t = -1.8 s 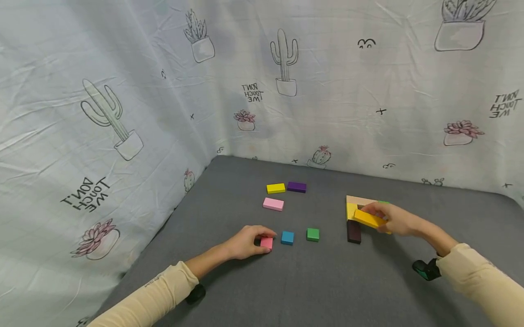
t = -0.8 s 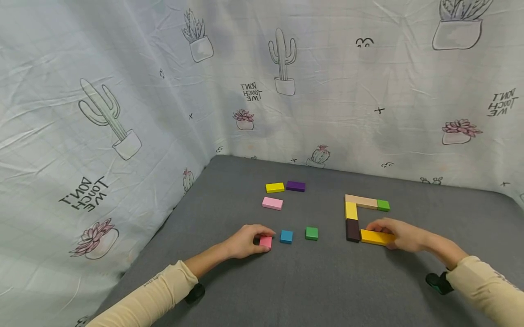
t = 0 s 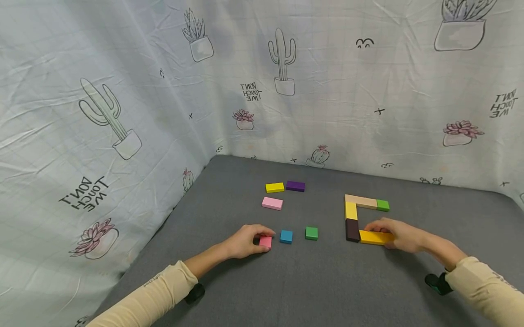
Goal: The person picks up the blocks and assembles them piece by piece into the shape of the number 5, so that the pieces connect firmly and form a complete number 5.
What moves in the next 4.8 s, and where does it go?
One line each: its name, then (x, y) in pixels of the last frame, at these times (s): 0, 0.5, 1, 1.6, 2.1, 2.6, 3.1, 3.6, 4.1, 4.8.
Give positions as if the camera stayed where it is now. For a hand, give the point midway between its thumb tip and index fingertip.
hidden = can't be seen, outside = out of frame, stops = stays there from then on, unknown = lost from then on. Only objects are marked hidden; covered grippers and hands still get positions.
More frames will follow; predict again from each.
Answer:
dark green square block: (311, 233) (311, 233) (311, 233) (311, 233) (311, 233) (311, 233) (310, 234) (311, 233) (312, 226) (339, 212)
right hand: (375, 242) (371, 241) (364, 207) (355, 189) (329, 202) (312, 219) (305, 233) (306, 237) (307, 230) (334, 215)

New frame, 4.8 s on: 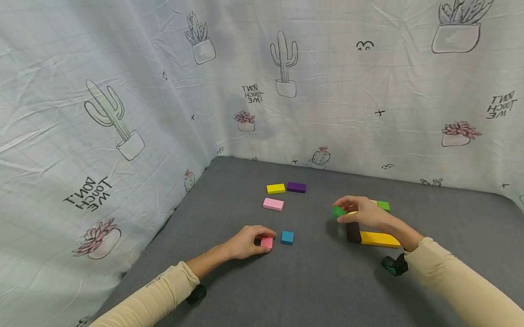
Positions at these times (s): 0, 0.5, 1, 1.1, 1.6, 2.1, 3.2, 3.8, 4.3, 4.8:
dark green square block: (340, 212) (368, 215) (398, 227) (402, 230) (408, 242) (407, 245) (406, 241) stops
right hand: (336, 215) (365, 217) (393, 230) (398, 234) (404, 247) (403, 250) (401, 245) (398, 238) (384, 211) (347, 177)

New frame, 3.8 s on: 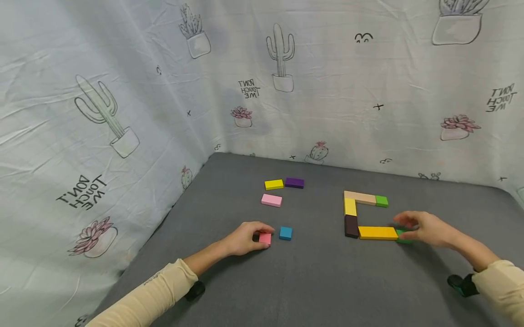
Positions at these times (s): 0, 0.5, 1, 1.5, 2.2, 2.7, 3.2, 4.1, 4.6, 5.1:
bright yellow rectangular block: (273, 184) (273, 184) (273, 184) (273, 184) (273, 184) (273, 184) (273, 184) (269, 184) (283, 174) (313, 173)
right hand: (395, 233) (382, 207) (345, 173) (316, 166) (284, 164) (274, 166) (268, 169) (270, 184) (282, 174) (312, 171)

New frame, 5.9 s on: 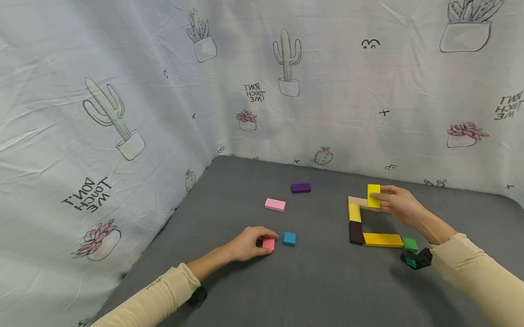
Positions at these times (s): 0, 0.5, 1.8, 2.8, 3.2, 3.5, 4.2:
bright yellow rectangular block: (373, 195) (406, 226) (415, 262) (413, 266) stops
right hand: (375, 192) (410, 225) (418, 263) (422, 228) (391, 183) (373, 172) (333, 163)

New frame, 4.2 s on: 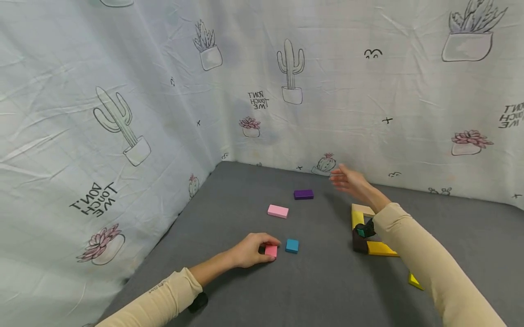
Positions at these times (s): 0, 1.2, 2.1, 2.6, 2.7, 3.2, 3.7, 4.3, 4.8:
purple rectangular block: (304, 194) (304, 194) (298, 195) (297, 194) (299, 190) (325, 182) (352, 191) (400, 210) (425, 241)
right hand: (335, 169) (302, 177) (296, 194) (298, 195) (299, 192) (323, 181) (351, 185) (403, 204) (430, 239)

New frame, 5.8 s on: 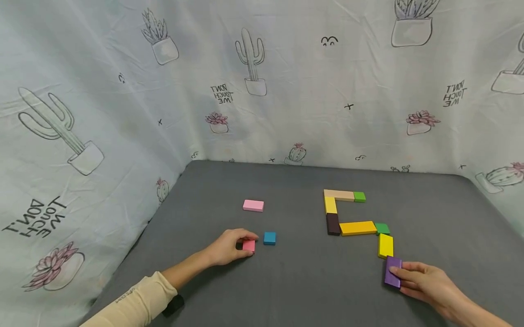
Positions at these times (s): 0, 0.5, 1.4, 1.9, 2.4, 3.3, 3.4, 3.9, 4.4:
right hand: (396, 271) (392, 272) (389, 270) (397, 242) (368, 202) (306, 185) (300, 184) (276, 187) (257, 187)

